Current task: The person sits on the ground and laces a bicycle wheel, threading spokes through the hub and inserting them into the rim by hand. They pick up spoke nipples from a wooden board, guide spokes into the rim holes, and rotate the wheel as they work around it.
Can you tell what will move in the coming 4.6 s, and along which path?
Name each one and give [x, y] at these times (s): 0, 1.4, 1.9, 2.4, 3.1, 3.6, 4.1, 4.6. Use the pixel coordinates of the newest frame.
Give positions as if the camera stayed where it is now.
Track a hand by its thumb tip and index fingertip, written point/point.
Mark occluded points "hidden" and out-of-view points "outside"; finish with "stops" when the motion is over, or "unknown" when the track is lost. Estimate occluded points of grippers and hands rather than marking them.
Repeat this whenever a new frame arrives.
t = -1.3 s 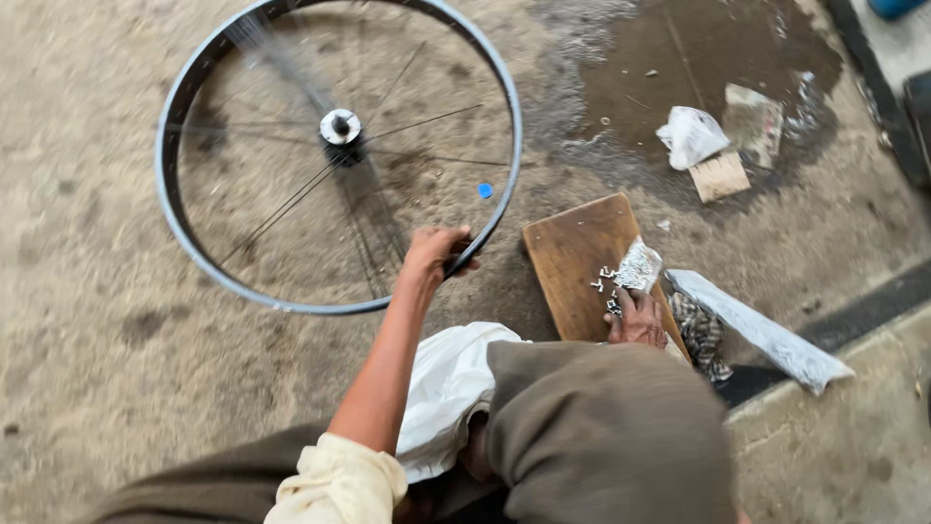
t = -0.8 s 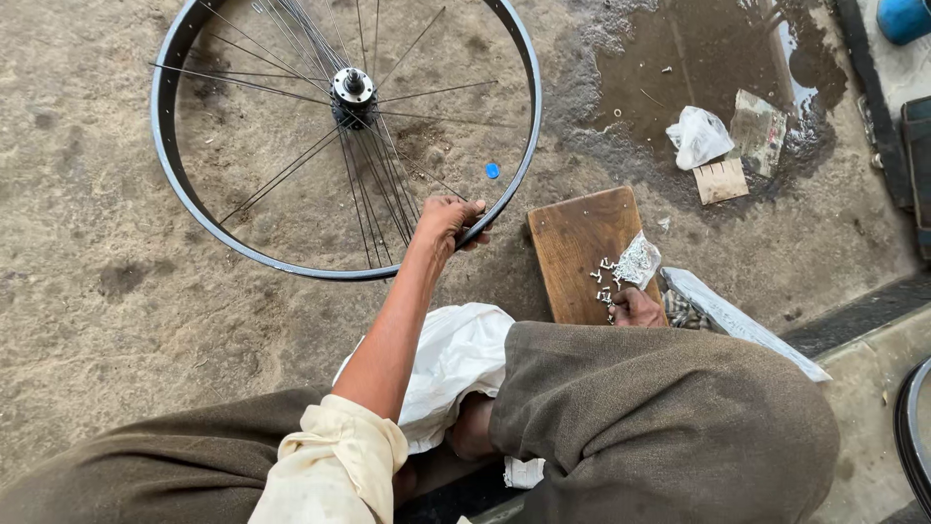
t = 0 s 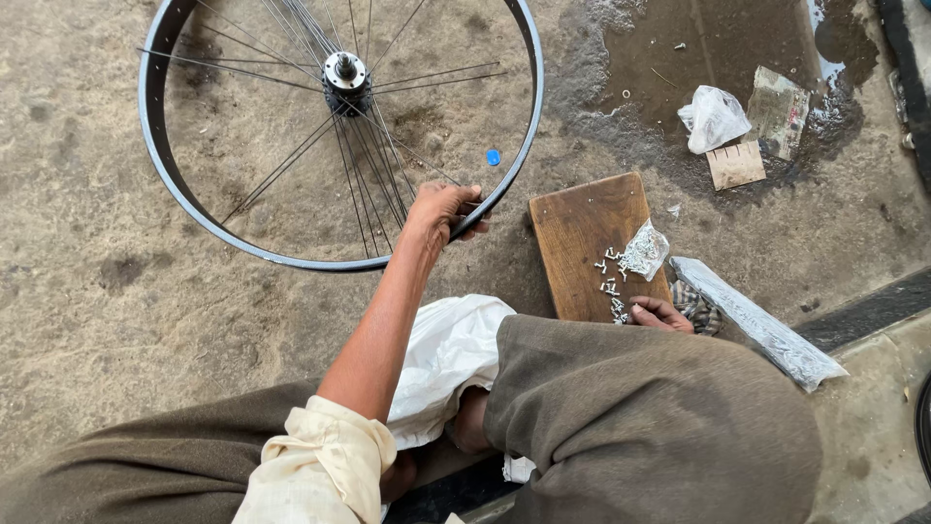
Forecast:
left hand: [475, 188]/[478, 199] [470, 176]/[471, 191] [469, 181]/[465, 195] [471, 181]/[467, 193] [476, 179]/[474, 193] [481, 171]/[477, 185] stops
right hand: [641, 307]/[639, 301] [487, 198]/[487, 194] [486, 202]/[486, 198] [487, 200]/[487, 196] [493, 186]/[487, 206] [499, 184]/[492, 202] stops

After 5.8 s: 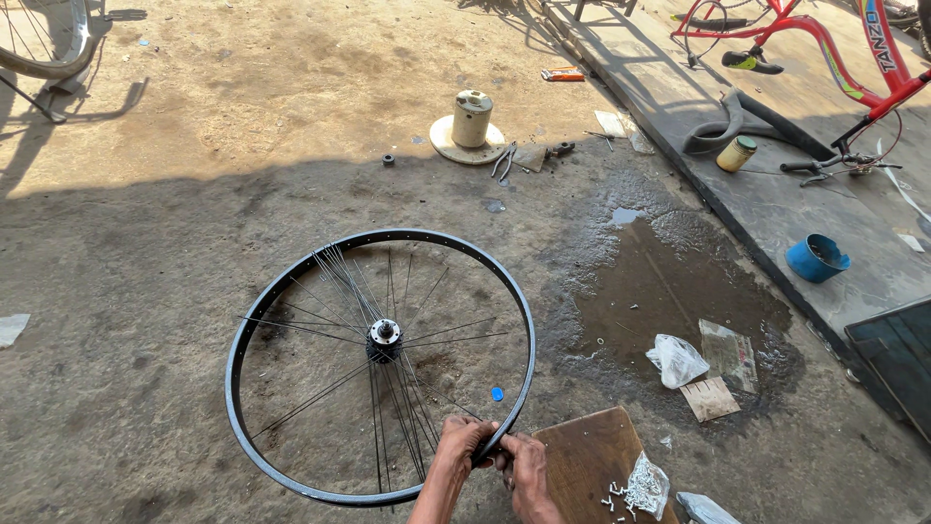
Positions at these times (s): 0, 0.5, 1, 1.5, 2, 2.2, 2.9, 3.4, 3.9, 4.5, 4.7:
bicycle wheel with black rim, hub and loose spokes: [381, 352] [382, 352] [383, 353] [384, 353] [383, 354] [384, 355] [384, 355] [364, 367] [362, 366] [377, 367] [378, 367]
left hand: [495, 420]/[492, 431] [496, 420]/[491, 435] [493, 425]/[490, 435] [495, 424]/[490, 435] [490, 428]/[491, 439] [469, 415]/[477, 421] [471, 457]/[466, 471] [472, 467]/[464, 478] [473, 465]/[464, 478] [476, 460]/[469, 472] [476, 461]/[470, 473]
right hand: [504, 435]/[499, 448] [505, 435]/[499, 446] [506, 434]/[499, 446] [510, 432]/[502, 449] [500, 420]/[501, 427] [498, 429]/[498, 431] [511, 413]/[513, 422] [767, 374]/[749, 355] outside [500, 497]/[498, 489] [491, 493]/[493, 487]

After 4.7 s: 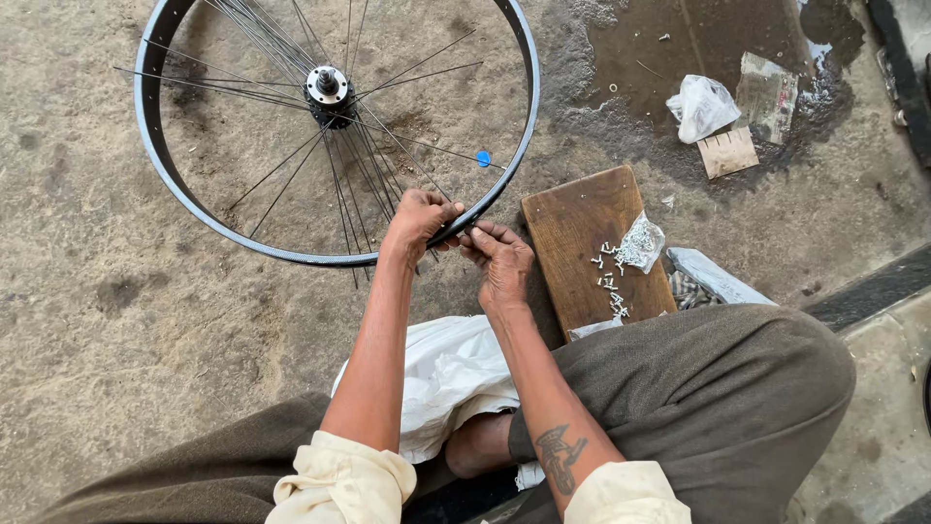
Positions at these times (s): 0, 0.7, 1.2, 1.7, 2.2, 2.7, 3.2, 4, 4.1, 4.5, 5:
right hand: [478, 231]/[481, 225] [476, 230]/[480, 224] [477, 228]/[481, 222] [484, 213]/[474, 229] stops

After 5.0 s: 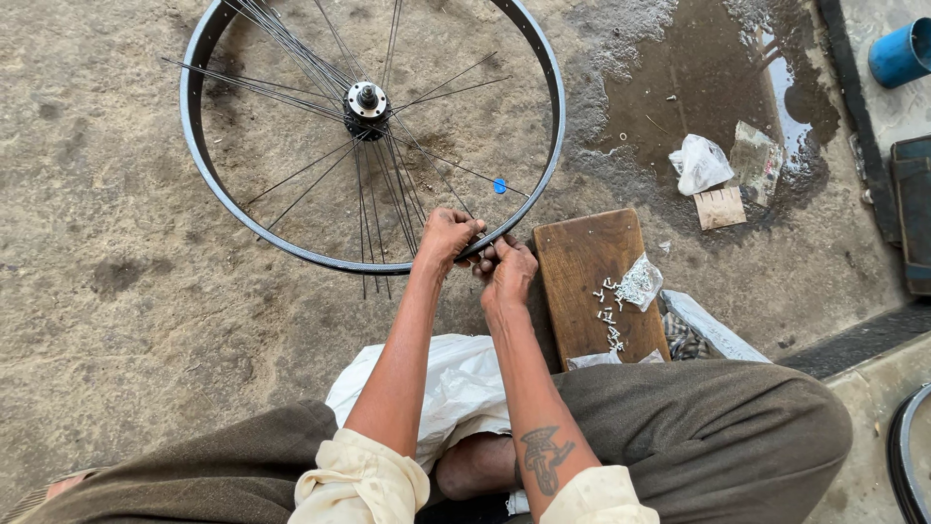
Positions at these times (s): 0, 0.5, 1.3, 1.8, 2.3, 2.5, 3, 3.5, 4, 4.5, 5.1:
left hand: [482, 221]/[478, 234] [457, 181]/[437, 183] [380, 89]/[362, 86] [383, 97]/[358, 86] [382, 99]/[356, 88] [385, 97]/[362, 87] [390, 100]/[368, 76] [392, 104]/[370, 80] [425, 119]/[417, 125] [506, 236]/[505, 227] [506, 242]/[505, 222]
right hand: [501, 238]/[498, 235] [487, 217]/[496, 218] [533, 192]/[521, 182] [507, 220]/[509, 202] [500, 229]/[502, 212] [501, 224]/[504, 209] [495, 212]/[509, 200] [515, 184]/[527, 169] [518, 185]/[540, 154] [529, 162]/[544, 141] [530, 166]/[538, 143]

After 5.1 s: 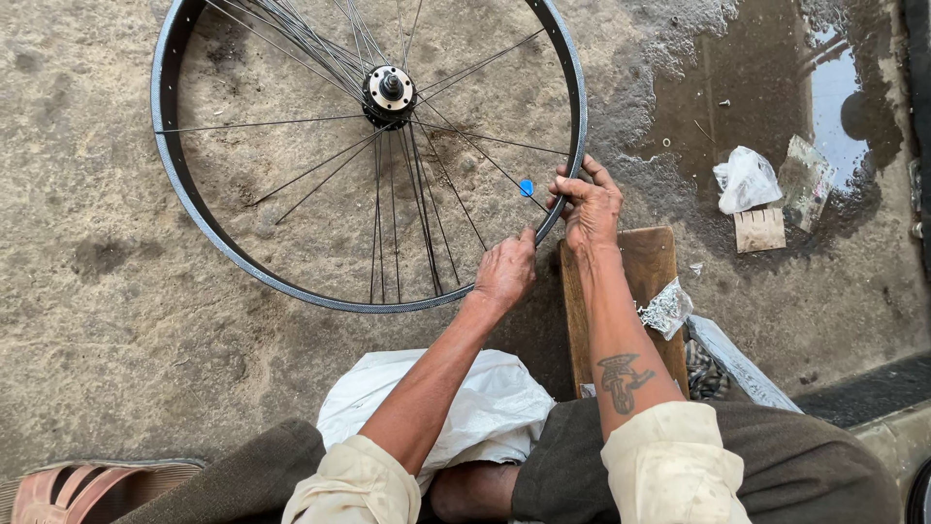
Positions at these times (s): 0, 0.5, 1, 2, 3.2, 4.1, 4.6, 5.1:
left hand: [525, 260]/[526, 237] [523, 256]/[525, 239] [525, 253]/[528, 238] [524, 271]/[523, 246] [528, 252]/[530, 238] [429, 157]/[422, 155] [336, 126]/[338, 137] [380, 170]/[380, 172]
right hand: [563, 181]/[574, 155] [568, 176]/[570, 159] [559, 218]/[557, 215] [566, 195]/[561, 198] [565, 201]/[562, 177] [589, 176]/[592, 149] [435, 216]/[432, 203] [400, 200]/[396, 193]

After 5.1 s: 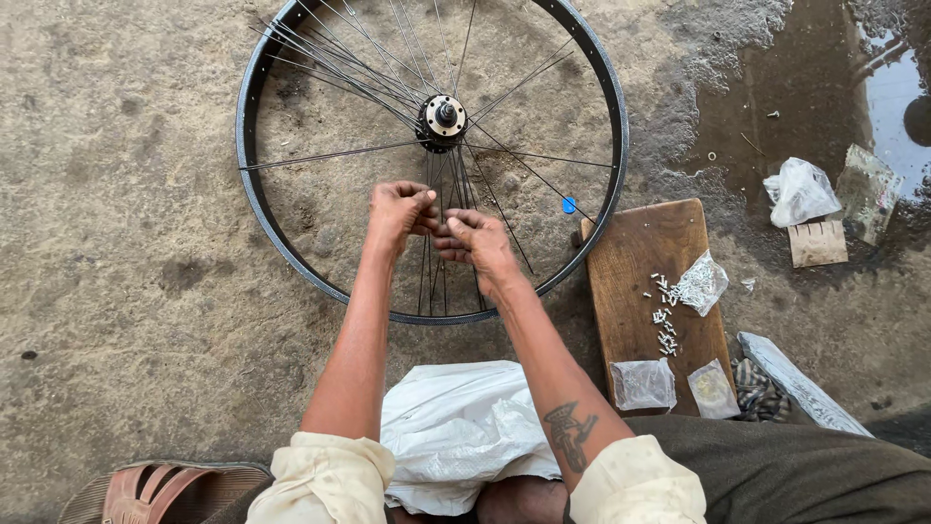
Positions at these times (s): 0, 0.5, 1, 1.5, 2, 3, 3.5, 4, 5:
left hand: [432, 192]/[432, 194] [379, 157]/[384, 154] [358, 145]/[368, 136] [485, 216]/[481, 229] [525, 260]/[516, 247] [551, 267]/[540, 275] [545, 265]/[539, 268] [551, 261]/[548, 266] [552, 263]/[549, 266]
right hand: [452, 219]/[447, 213] [438, 189]/[440, 181] [526, 249]/[528, 242] [510, 269]/[508, 273] [513, 265]/[519, 258] [664, 263]/[660, 248] [660, 291]/[665, 285] [673, 285]/[674, 281] [566, 290]/[572, 288]

